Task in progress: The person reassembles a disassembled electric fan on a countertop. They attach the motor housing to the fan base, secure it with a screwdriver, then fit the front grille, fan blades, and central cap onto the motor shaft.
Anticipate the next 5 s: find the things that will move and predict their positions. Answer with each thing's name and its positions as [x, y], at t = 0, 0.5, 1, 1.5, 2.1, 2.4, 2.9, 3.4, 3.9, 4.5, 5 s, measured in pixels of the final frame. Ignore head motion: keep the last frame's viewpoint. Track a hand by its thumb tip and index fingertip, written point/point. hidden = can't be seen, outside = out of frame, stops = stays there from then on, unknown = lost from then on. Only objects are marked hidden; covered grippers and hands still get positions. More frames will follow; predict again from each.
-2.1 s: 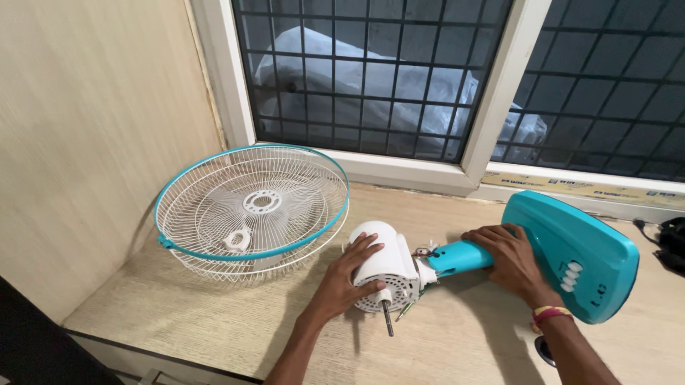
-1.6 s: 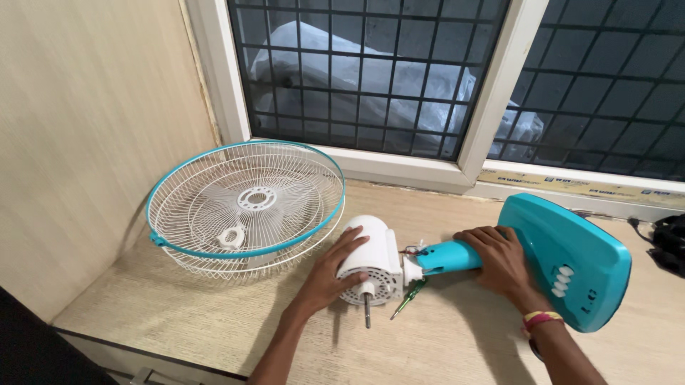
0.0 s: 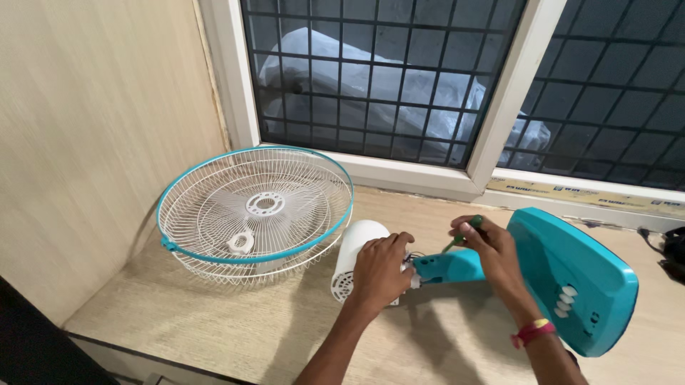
green screwdriver: [461, 234] [431, 231] [427, 233] [424, 230] [428, 225] [422, 224] [422, 233] [423, 234] [425, 228] [423, 234] [426, 236]
left hand: [412, 269]/[410, 242] [418, 284]/[408, 273] [414, 294]/[414, 261] [415, 285]/[413, 262] [409, 282]/[412, 266] [411, 284]/[410, 266] [413, 279]/[410, 263] [413, 280]/[410, 262] [413, 281]/[411, 259] [413, 283]/[412, 256] [412, 280]/[410, 262]
right hand: [463, 223]/[454, 223] [436, 227]/[424, 203] [426, 235]/[413, 205] [423, 230]/[415, 218] [421, 221]/[420, 221] [433, 198]/[417, 215] [426, 190]/[438, 215] [425, 189]/[438, 213] [426, 197]/[421, 212] [428, 190]/[437, 214] [426, 202]/[439, 223]

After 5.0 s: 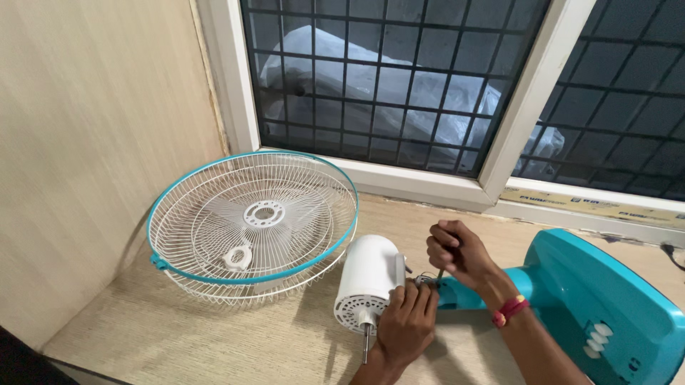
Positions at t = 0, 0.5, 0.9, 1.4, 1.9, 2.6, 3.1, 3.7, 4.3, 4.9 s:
green screwdriver: [443, 263] hidden hidden hidden [468, 365] stops
small white knob screw: hidden hidden hidden hidden hidden [427, 237] [447, 282] [444, 281] [444, 275] [441, 274]
left hand: [426, 309]/[424, 289] [428, 315]/[426, 291] [427, 319]/[428, 288] [433, 313]/[428, 285] [433, 317]/[430, 290] [431, 317]/[429, 288] [426, 315]/[427, 292] [420, 318]/[425, 291] [426, 311]/[438, 279] [425, 320]/[436, 278]
right hand: [443, 222]/[457, 246] [461, 225]/[446, 253] [466, 216]/[455, 248] [448, 351]/[451, 343] [439, 254]/[431, 247] [419, 241]/[420, 235] [438, 279]/[439, 265] [444, 280]/[438, 264] [452, 289]/[452, 278] [443, 293]/[461, 272]

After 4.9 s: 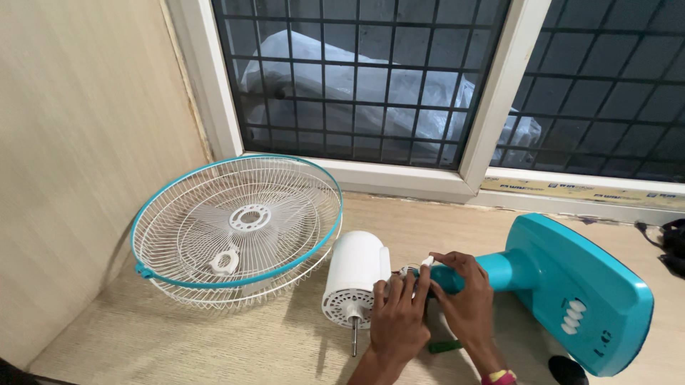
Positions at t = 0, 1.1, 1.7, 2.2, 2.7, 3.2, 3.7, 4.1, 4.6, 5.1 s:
small white knob screw: [427, 262] [431, 266] [429, 266] [429, 267] [433, 269] [433, 268] [443, 269] [435, 265] stops
right hand: [431, 280]/[446, 258] [438, 273]/[424, 246] [414, 264]/[427, 255] [439, 268]/[419, 259] [424, 266]/[419, 254] [440, 274]/[430, 257] [439, 279]/[442, 259] [429, 269]/[430, 258] [437, 275]/[437, 260] [441, 268]/[422, 248]

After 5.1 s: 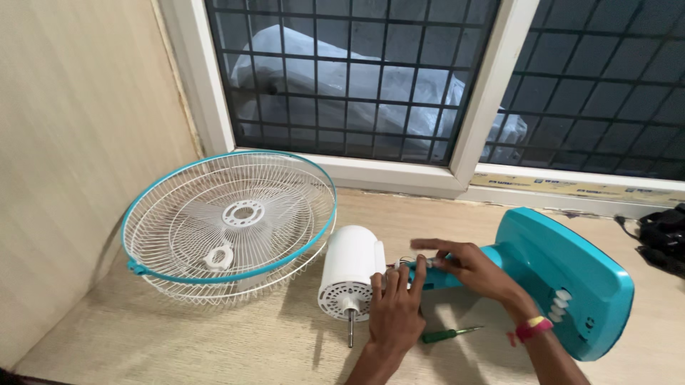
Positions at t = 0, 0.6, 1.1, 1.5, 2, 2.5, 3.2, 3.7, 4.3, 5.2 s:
right hand: [433, 263]/[415, 243] [425, 266]/[420, 252] [419, 275]/[409, 247] [424, 266]/[434, 254] [412, 270]/[414, 249] [422, 270]/[428, 254] [438, 266]/[416, 242] [421, 270]/[434, 253] [437, 225]/[437, 240] [424, 279]/[415, 244]

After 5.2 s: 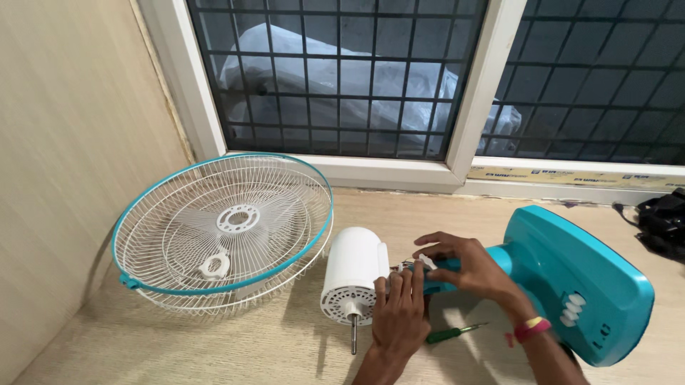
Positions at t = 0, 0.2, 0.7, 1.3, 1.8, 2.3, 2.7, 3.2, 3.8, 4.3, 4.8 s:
teal table fan body with white motor: [482, 267] [481, 267] [483, 267] [485, 270] [489, 271] [488, 270] [495, 278] [488, 278] [488, 268] stops
left hand: [413, 303]/[414, 265] [415, 301]/[414, 262] [415, 299]/[414, 264] [416, 306]/[420, 262] [417, 308]/[417, 267] [418, 307]/[414, 267] [393, 341]/[396, 329] [385, 330]/[376, 277] [405, 248]/[370, 230] [389, 315]/[333, 234] [388, 301]/[344, 239]
right hand: [429, 280]/[418, 244] [425, 266]/[434, 249] [436, 268]/[415, 249] [438, 283]/[415, 245] [437, 275]/[429, 256] [429, 279]/[436, 257] [434, 313]/[424, 254] [439, 295]/[437, 278] [438, 290]/[431, 245] [446, 291]/[414, 249] [452, 292]/[420, 241]

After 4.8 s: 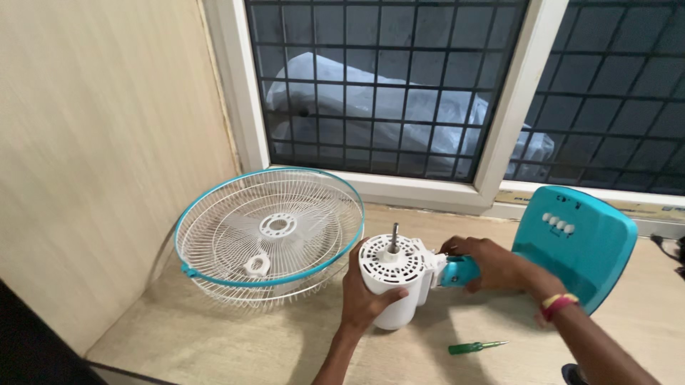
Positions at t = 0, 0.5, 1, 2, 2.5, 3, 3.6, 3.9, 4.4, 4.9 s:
teal-rimmed wire fan grille: [274, 227] [274, 227] [274, 227] [274, 227] [274, 227] [274, 223] [328, 172] [381, 201] [409, 235] [406, 251]
white plastic lock ring: [257, 265] [257, 265] [257, 265] [257, 265] [257, 265] [259, 260] [298, 225] [343, 251] [362, 297] [378, 313]
left hand: [410, 292]/[371, 238] [411, 293]/[375, 239] [409, 292]/[373, 241] [390, 303]/[360, 263] [309, 289]/[298, 275] [306, 273]/[307, 267] [349, 271]/[355, 268] [388, 317]/[403, 308] outside outside
right hand: [468, 295]/[440, 247] [465, 291]/[439, 255] [463, 295]/[434, 249] [470, 295]/[440, 253] [444, 249]/[439, 220] [424, 240]/[418, 217] [459, 193]/[459, 186] [463, 201]/[464, 190] [474, 246]/[473, 229] [421, 249]/[407, 234]

